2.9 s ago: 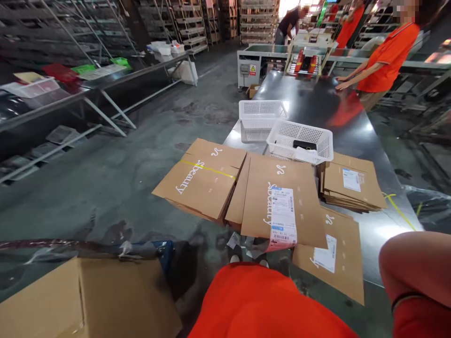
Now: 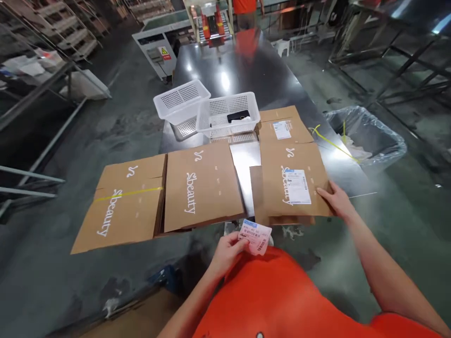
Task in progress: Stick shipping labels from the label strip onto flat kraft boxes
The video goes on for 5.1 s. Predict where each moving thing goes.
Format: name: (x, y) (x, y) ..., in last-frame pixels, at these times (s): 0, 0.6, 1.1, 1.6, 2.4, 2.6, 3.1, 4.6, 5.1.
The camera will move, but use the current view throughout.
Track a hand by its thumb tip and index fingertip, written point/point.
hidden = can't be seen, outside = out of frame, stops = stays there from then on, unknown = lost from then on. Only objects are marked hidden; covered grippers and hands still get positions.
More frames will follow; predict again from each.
shipping label strip: (254, 238) (234, 234) (221, 242) (216, 221) (200, 220) (204, 224) (227, 232) (243, 221) (229, 237)
flat kraft box: (203, 186) (203, 186) (203, 186) (203, 186) (210, 183) (280, 178) (274, 198) hidden hidden
flat kraft box: hidden hidden hidden hidden hidden (200, 188) (200, 188) (285, 180) (282, 193)
left hand: (250, 240)/(253, 242) (230, 246)/(224, 231) (203, 241)/(201, 241) unknown

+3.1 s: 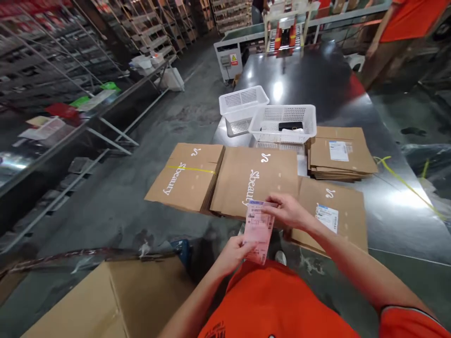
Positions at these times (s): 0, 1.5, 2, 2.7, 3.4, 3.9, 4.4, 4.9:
shipping label strip: (258, 231) (276, 226) (258, 237) (225, 221) (250, 225) (258, 235) (242, 214) (218, 245)
flat kraft box: (256, 182) (333, 204) (328, 216) (328, 216) hidden hidden hidden hidden
flat kraft box: hidden (247, 179) (247, 179) (247, 179) (325, 201) (328, 214) stops
left hand: (256, 242)/(260, 237) (273, 231)/(278, 236) (258, 232)/(258, 218) (219, 220)/(225, 219) (251, 233)/(253, 240) (260, 240)/(259, 225) (242, 229)/(240, 225) (214, 247)/(221, 243)
right hand: (264, 210)/(264, 205) (350, 219)/(363, 212) (262, 220)/(268, 229) (238, 182)/(239, 169) (351, 212)/(356, 206) (262, 222)/(269, 229) (250, 177)/(252, 169) (233, 222)/(225, 206)

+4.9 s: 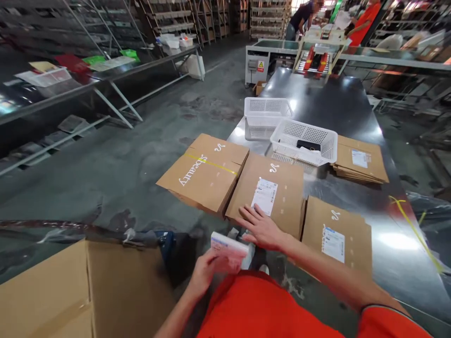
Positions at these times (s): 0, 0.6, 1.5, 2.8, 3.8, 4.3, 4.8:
shipping label strip: (228, 253) (268, 240) (262, 243) (274, 245) (245, 255) (246, 219) (258, 238)
flat kraft box: (269, 194) (339, 241) (350, 257) hidden hidden hidden hidden
flat kraft box: hidden (270, 192) (270, 192) (344, 239) hidden hidden hidden
flat kraft box: hidden hidden hidden (266, 196) (266, 196) (266, 196) (290, 210)
left hand: (226, 255)/(230, 252) (268, 252)/(267, 250) (262, 232)/(259, 239) (277, 255)/(276, 258) (244, 260)/(246, 263) (246, 233)/(243, 217) (258, 247)/(259, 247)
right hand: (246, 232)/(241, 213) (358, 247)/(367, 238) (265, 226)/(268, 231) (351, 244)/(367, 235) (269, 191)/(274, 174) unknown

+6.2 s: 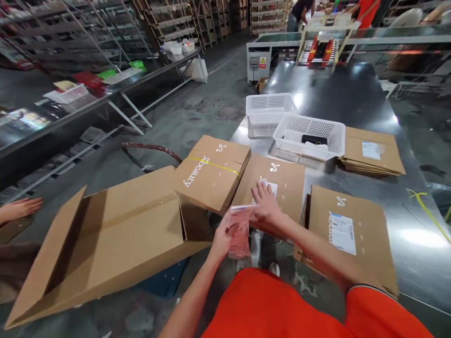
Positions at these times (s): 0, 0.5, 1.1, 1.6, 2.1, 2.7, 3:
shipping label strip: (240, 230) (258, 221) (339, 286) (284, 247) (271, 232) (286, 249) (282, 243)
flat kraft box: (271, 190) (283, 185) (351, 206) (366, 241) hidden hidden hidden
flat kraft box: hidden hidden (286, 192) (293, 194) (384, 239) stops
left hand: (237, 226)/(238, 223) (259, 230)/(258, 231) (331, 287)/(330, 297) (285, 251)/(278, 257) (274, 238)/(270, 238) (285, 259)/(277, 219) (284, 236)/(277, 235)
right hand: (251, 208)/(251, 193) (308, 195)/(317, 189) (385, 226)/(392, 222) (314, 201)/(318, 200) (378, 238)/(389, 237) (291, 229)/(291, 234) (288, 229)/(288, 234)

